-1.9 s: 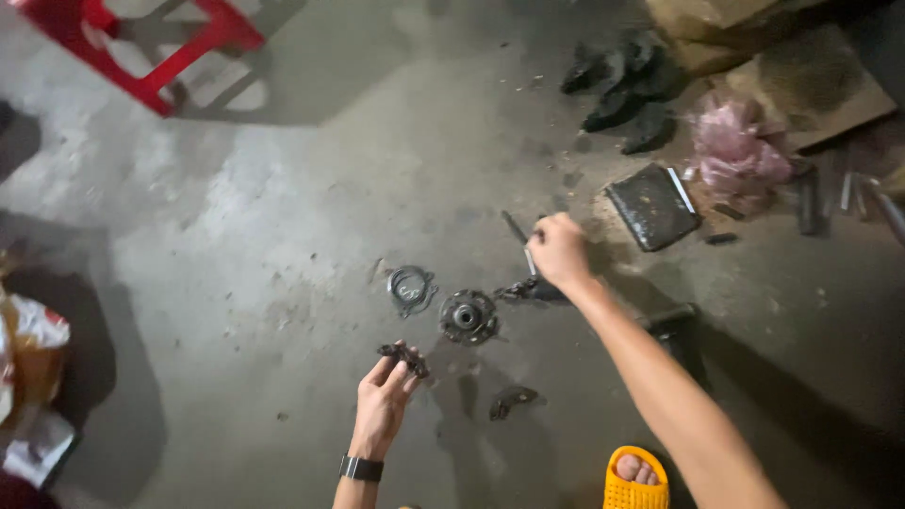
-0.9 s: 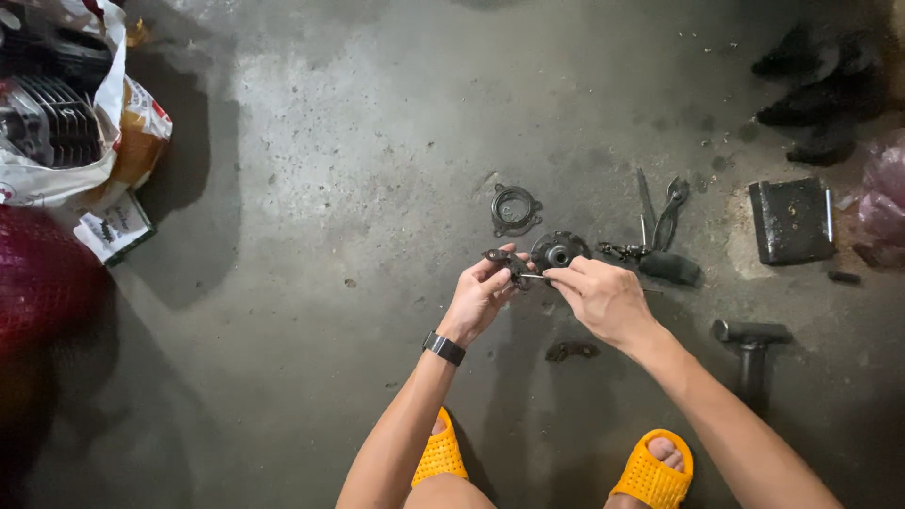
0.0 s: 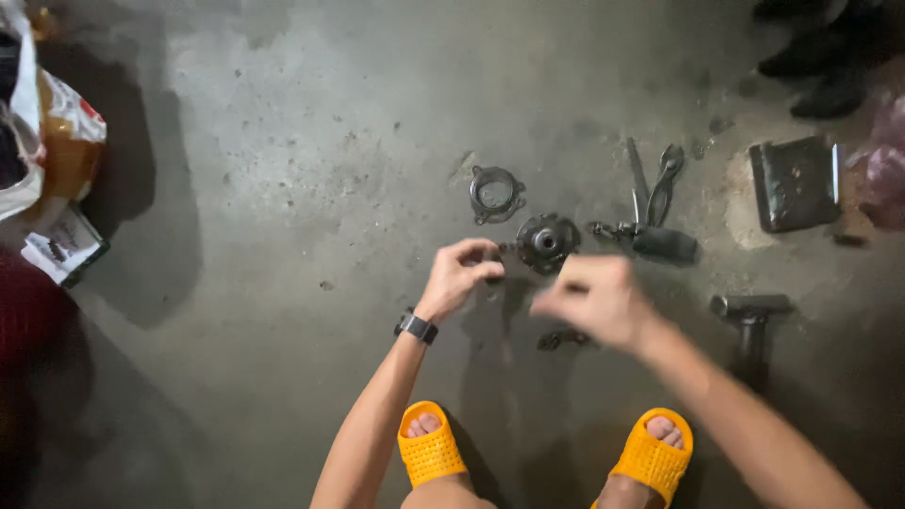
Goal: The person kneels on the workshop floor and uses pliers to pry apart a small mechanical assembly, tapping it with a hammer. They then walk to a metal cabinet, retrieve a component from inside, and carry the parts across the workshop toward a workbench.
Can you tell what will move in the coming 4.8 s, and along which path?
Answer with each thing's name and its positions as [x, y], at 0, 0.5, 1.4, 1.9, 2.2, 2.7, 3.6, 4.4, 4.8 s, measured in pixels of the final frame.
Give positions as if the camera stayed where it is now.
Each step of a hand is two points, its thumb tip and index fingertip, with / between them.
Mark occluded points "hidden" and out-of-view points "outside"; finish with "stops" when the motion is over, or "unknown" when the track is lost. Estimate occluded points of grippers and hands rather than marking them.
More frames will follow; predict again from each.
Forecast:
dark curved clutch shoe: [493, 263] [454, 227] stops
dark curved clutch shoe: [611, 230] [611, 230] [531, 260] [501, 259] [496, 257] [504, 265] [538, 294] [446, 240] [441, 216]
thin metal pick tool: [598, 255] [602, 212] hidden hidden [618, 185] [584, 281] [604, 296] [585, 300] [577, 302]
left hand: [500, 266]/[497, 247] [458, 234]/[454, 222] [513, 263]/[516, 241] [493, 260]/[495, 238] [491, 263]/[493, 238] [498, 270]/[508, 248] [542, 312]/[545, 289] [448, 257]/[441, 243] [449, 219]/[443, 203]
right hand: [539, 304]/[553, 298] [597, 244]/[620, 221] [552, 291]/[551, 274] [587, 224]/[589, 211] [611, 192]/[612, 184] [534, 291]/[533, 278] [539, 325]/[568, 307] [617, 218]/[615, 213] [579, 309]/[580, 293]

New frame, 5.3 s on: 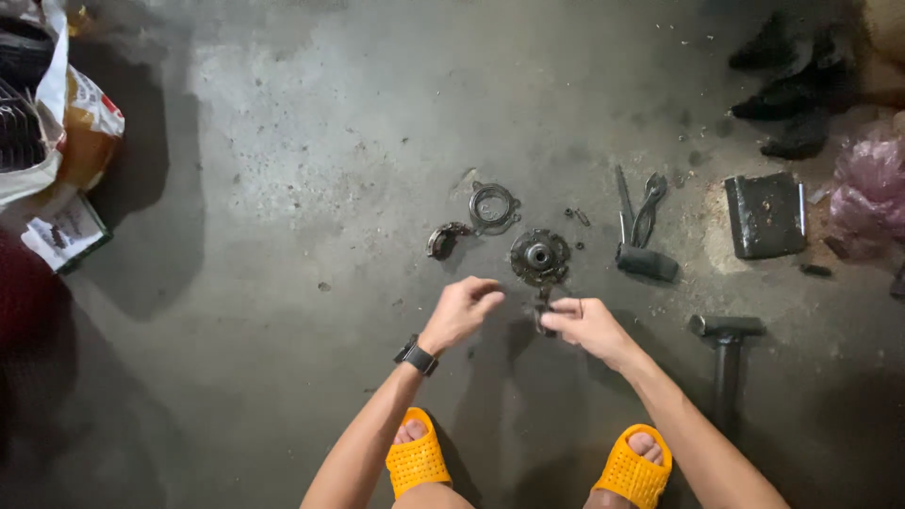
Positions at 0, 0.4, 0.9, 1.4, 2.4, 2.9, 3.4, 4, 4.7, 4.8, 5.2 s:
dark curved clutch shoe: [450, 230] [450, 230] [450, 230] [450, 230] [450, 230] [450, 230] [450, 230] [469, 232] hidden hidden hidden
dark curved clutch shoe: [543, 311] [535, 301] [533, 294] [504, 284] [511, 279] [496, 280] [451, 262] [464, 234] hidden hidden hidden
thin metal pick tool: [580, 310] [578, 313] [575, 317] [582, 311] [597, 296] [604, 287] [608, 281] [635, 317] [674, 370] hidden hidden
left hand: [498, 296]/[497, 283] [518, 294]/[512, 283] [523, 302]/[531, 290] [501, 291]/[505, 270] [513, 288]/[519, 261] [504, 289]/[503, 269] [468, 268]/[455, 256] [466, 244]/[455, 232] [544, 348]/[556, 334] [558, 326]/[573, 306] [496, 300]/[505, 255]
right hand: [547, 322]/[547, 319] [553, 303]/[565, 285] [550, 284]/[539, 284] [599, 246]/[601, 234] [546, 298]/[545, 287] [535, 346]/[544, 338] [614, 286]/[613, 281] [609, 353]/[616, 336] [561, 356]/[561, 311] [571, 336]/[568, 292] [653, 132]/[656, 121]

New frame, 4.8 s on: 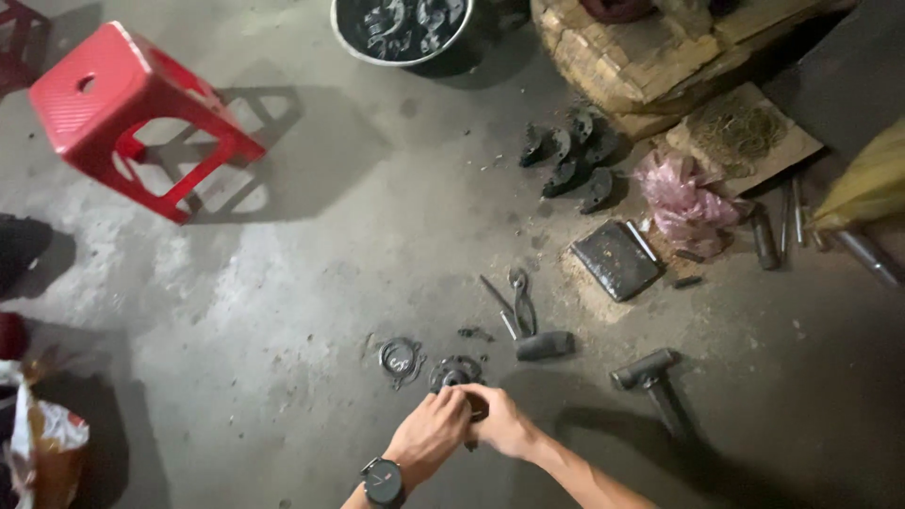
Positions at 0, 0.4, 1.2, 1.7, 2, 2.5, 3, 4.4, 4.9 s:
left hand: [451, 432]/[456, 407] [412, 429]/[400, 387] [424, 398]/[414, 370] [405, 394]/[401, 380] [428, 400]/[425, 385] [419, 400]/[416, 390] [423, 365]/[416, 355] [224, 406]/[223, 388] unknown
right hand: [463, 435]/[451, 396] [455, 243]/[458, 232] [477, 353]/[472, 347] [498, 381]/[497, 371] [452, 369]/[460, 352] [444, 372]/[445, 364] [471, 359]/[470, 345] unknown

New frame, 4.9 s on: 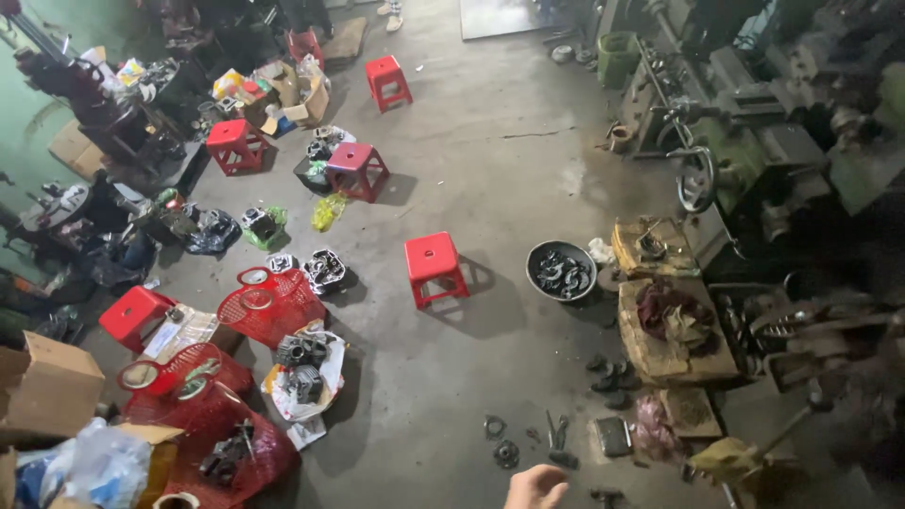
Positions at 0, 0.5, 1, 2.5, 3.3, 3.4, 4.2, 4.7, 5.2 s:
left hand: [563, 483]/[561, 475] outside outside outside unknown

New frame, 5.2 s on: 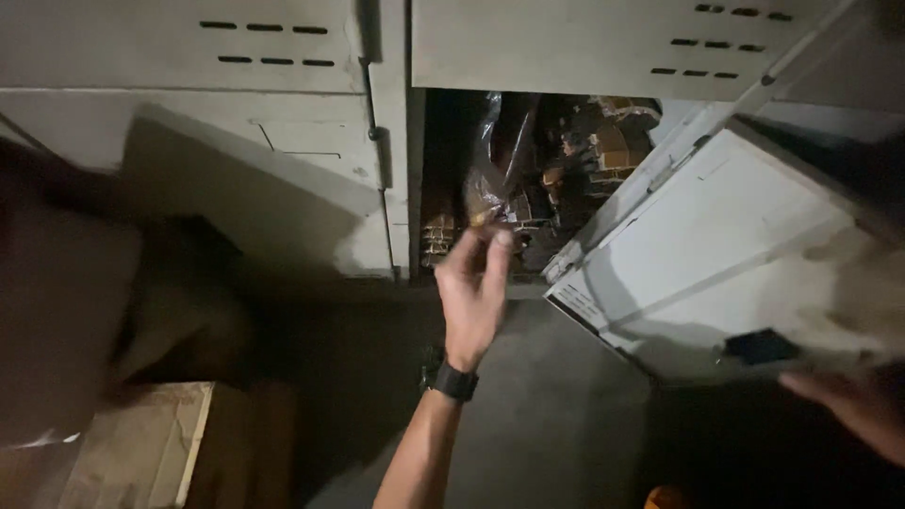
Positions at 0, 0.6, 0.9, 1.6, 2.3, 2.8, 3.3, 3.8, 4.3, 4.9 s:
gray metal locker door: [721, 262] [721, 262] [721, 262] [721, 262] [721, 262] [721, 262] [721, 262] [721, 262] [427, 137] hidden
set of clutch shoes with tan linings: hidden hidden hidden hidden hidden [429, 176] [401, 195] [406, 219] [166, 259] [423, 494]
left hand: [500, 235]/[505, 235] [366, 217]/[368, 212] [323, 178]/[325, 175] [309, 172]/[304, 159] [298, 170]/[293, 157] [337, 172]/[339, 160] [386, 178]/[408, 177] [396, 191]/[414, 202] [135, 254]/[174, 244] [378, 501]/[395, 477]
right hand: [793, 375]/[833, 344] [573, 257]/[561, 225] [459, 78]/[460, 34] outside [410, 53]/[387, 15] [446, 193]/[437, 151] [436, 201]/[430, 171] [567, 153]/[564, 143] [480, 217]/[459, 194] [468, 233]/[459, 206]

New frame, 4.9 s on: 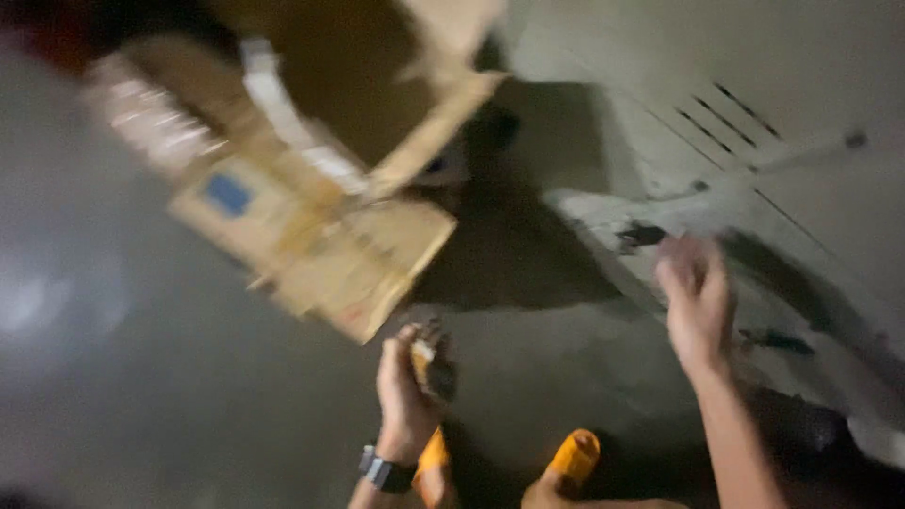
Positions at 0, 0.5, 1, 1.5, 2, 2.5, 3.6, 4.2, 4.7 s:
set of clutch shoes with tan linings: [431, 363] outside hidden hidden hidden hidden hidden hidden hidden
left hand: [405, 333]/[426, 333] outside unknown
right hand: [658, 274]/[676, 249] outside unknown

